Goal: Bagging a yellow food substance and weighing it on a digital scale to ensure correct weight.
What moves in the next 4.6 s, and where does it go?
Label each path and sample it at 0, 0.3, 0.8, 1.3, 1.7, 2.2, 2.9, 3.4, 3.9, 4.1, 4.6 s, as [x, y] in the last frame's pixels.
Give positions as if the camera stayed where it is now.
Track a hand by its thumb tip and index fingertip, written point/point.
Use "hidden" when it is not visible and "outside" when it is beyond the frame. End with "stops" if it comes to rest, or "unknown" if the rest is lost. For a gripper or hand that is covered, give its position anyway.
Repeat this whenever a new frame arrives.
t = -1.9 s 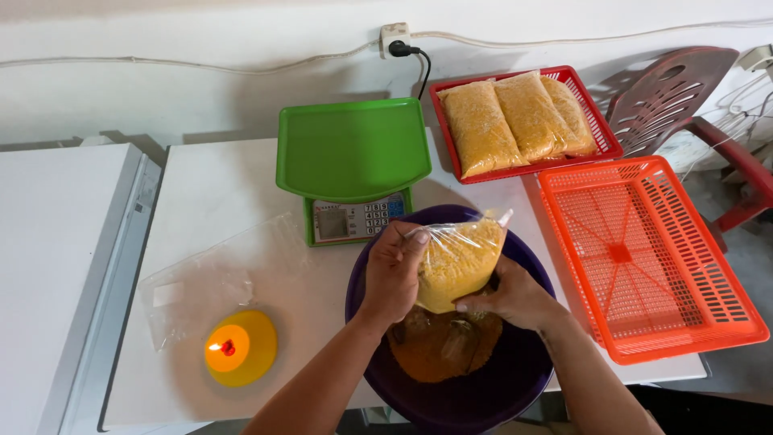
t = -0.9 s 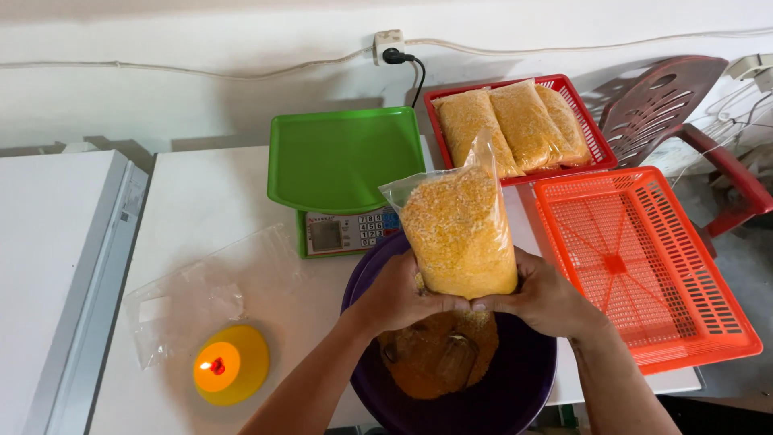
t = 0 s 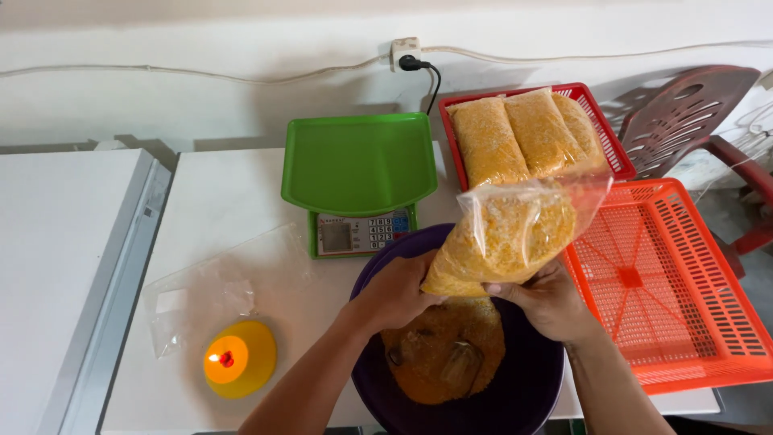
open clear plastic bag of yellow grain: [507, 236] [483, 227] [482, 226] [521, 248] [486, 247] [479, 235] [454, 195] [389, 118] [376, 130] [379, 132] [388, 128]
left hand: [449, 299]/[453, 261] [478, 294]/[467, 231] [504, 271]/[466, 208] [576, 320]/[502, 211] [523, 289]/[465, 223] [506, 267]/[460, 219] [443, 204]/[426, 188] [331, 112]/[352, 106] [325, 122]/[350, 119] [339, 132]/[352, 114] [357, 131]/[366, 113]
right hand: [489, 286]/[482, 263] [487, 279]/[477, 251] [495, 303]/[477, 264] [495, 293]/[489, 247] [495, 311]/[473, 263] [492, 302]/[470, 259] [460, 253]/[448, 205] [384, 171]/[385, 127] [372, 175]/[368, 146] [373, 179]/[372, 146] [380, 175]/[382, 141]

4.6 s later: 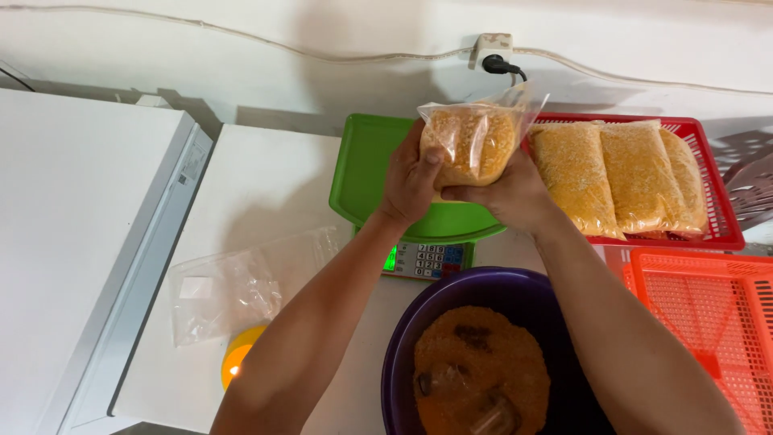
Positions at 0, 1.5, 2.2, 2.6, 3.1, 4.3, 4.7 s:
open clear plastic bag of yellow grain: [471, 143] [521, 308] [483, 308] [483, 307] [496, 310] [483, 295] [507, 308]
clear glass mug: [495, 418] [495, 418] [497, 418] [485, 408] [510, 407] [604, 282] [625, 291]
small clear scoop: [443, 378] [443, 378] [443, 378] [443, 378] [443, 378] [443, 378] [501, 374]
purple plastic basin of yellow grain: [499, 373] [499, 373] [499, 373] [499, 373] [499, 373] [499, 373] [519, 380]
left hand: [439, 146]/[448, 119] [506, 312]/[504, 298] [454, 296]/[454, 283] [455, 295]/[455, 283] [469, 294]/[470, 283] [460, 272]/[456, 257] [500, 292]/[493, 284]
right hand: [448, 194]/[456, 153] [524, 342]/[527, 282] [490, 415]/[489, 339] outside/[473, 369] outside/[524, 396] [597, 297]/[617, 274] [498, 396]/[511, 343]

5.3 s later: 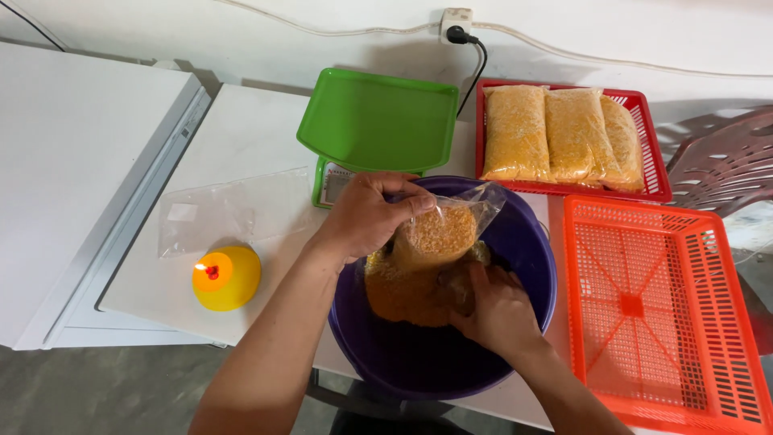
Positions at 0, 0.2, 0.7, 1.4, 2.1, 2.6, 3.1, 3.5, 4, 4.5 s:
open clear plastic bag of yellow grain: [437, 233] [442, 234] [443, 233] [438, 230] [439, 241] [431, 220] [409, 227] stops
small clear scoop: [457, 288] [470, 286] [471, 294] [456, 325] [473, 300] [460, 287] [464, 280] [475, 299] [468, 299] [421, 326]
left hand: [431, 204]/[431, 205] [434, 210]/[432, 207] [434, 205]/[430, 199] [430, 200]/[426, 192] [432, 208]/[426, 202] [409, 204]/[413, 193] [390, 207]/[392, 200] [394, 209]/[393, 201] stops
right hand: [450, 309]/[465, 264] [461, 308]/[479, 258] [462, 311]/[481, 273] [451, 335]/[468, 307] [458, 318]/[479, 280] [469, 300]/[462, 272] [460, 306]/[468, 248] [485, 301]/[476, 249] [476, 320]/[461, 274] [424, 333]/[420, 298]

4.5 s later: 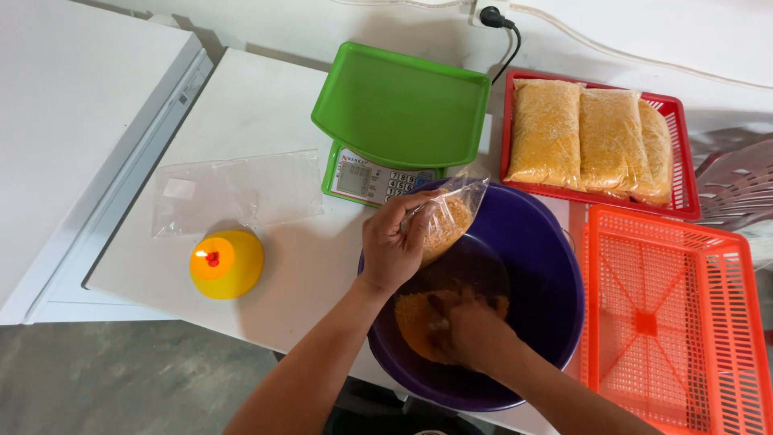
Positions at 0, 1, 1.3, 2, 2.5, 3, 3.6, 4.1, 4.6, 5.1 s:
open clear plastic bag of yellow grain: [444, 222] [446, 225] [443, 223] [453, 238] [468, 252] [446, 238] [434, 231] [447, 240] [447, 244] [464, 264]
small clear scoop: [440, 327] [423, 335] [450, 316] [526, 267] [545, 258] [532, 268] [528, 269] [506, 277] [505, 278] [512, 281]
left hand: [432, 205]/[433, 195] [431, 207]/[432, 200] [425, 214]/[427, 206] [439, 234]/[440, 224] [454, 252]/[458, 230] [448, 274]/[411, 198] [441, 265]/[410, 202] [454, 246]/[454, 199] [448, 224]/[456, 200] [479, 238]/[474, 235]
right hand: [438, 332]/[434, 294] [435, 358]/[412, 321] [467, 343]/[441, 304] [537, 296]/[510, 255] [551, 286]/[527, 243] [534, 294]/[516, 256] [534, 297]/[512, 258] [511, 301]/[488, 263] [507, 304]/[485, 269] [513, 305]/[493, 271]

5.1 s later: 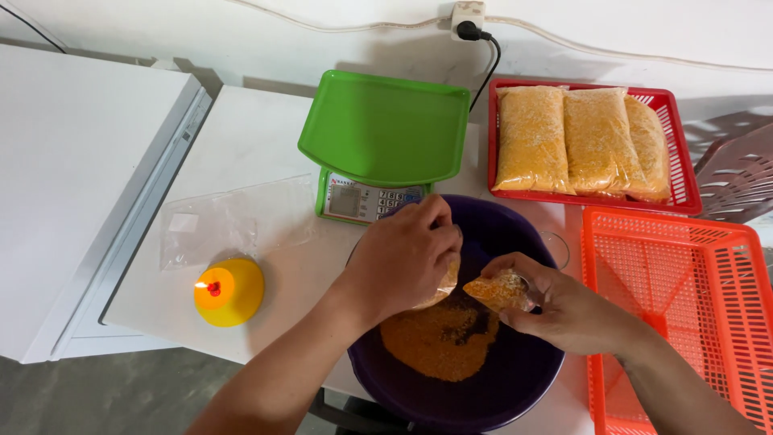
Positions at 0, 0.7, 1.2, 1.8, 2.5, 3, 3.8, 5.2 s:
open clear plastic bag of yellow grain: [442, 280] [439, 277] [438, 262] [428, 266] [437, 276] [440, 282] stops
small clear scoop: [500, 291] [502, 294] [504, 294] [503, 295] [534, 270] [536, 273] [513, 263] [505, 265]
left hand: [455, 253]/[451, 250] [456, 240]/[451, 243] [461, 295]/[454, 243] [434, 299]/[417, 244] [418, 312]/[420, 246] [422, 304]/[416, 252] [408, 293]/[410, 258] [408, 304]/[411, 263]
right hand: [502, 316]/[481, 282] [504, 319]/[485, 284] [502, 317]/[483, 283] [505, 320]/[486, 282] [536, 297]/[518, 259] [528, 297]/[522, 266] [502, 283]/[504, 250] [502, 289]/[500, 240]

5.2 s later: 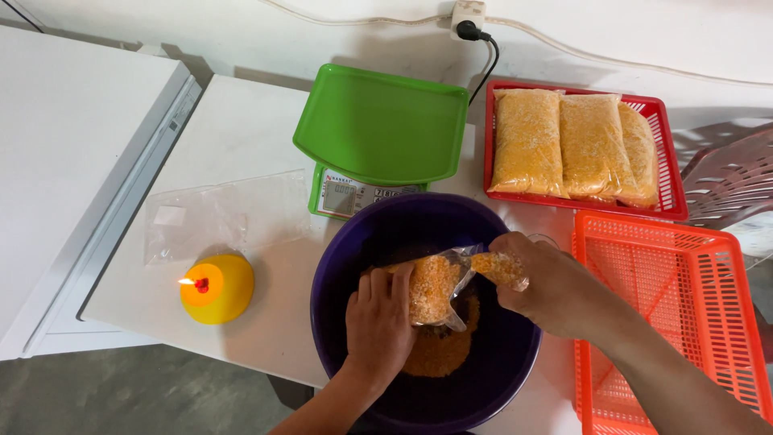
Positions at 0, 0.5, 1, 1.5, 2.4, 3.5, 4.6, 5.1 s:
open clear plastic bag of yellow grain: [431, 288] [431, 290] [430, 290] [432, 292] [428, 293] [414, 282] [443, 284] [446, 289]
left hand: [401, 305]/[406, 264] [404, 310]/[406, 266] [416, 322]/[410, 264] [408, 326]/[416, 266] [407, 321]/[414, 265] [416, 301]/[402, 258] [430, 298]/[432, 288] [433, 307]/[442, 290]
right hand: [496, 292]/[496, 243] [495, 293]/[493, 245] [493, 290]/[491, 244] [510, 298]/[489, 245] [509, 300]/[487, 248] [476, 289]/[469, 240] [506, 291]/[482, 238] [515, 298]/[481, 253]

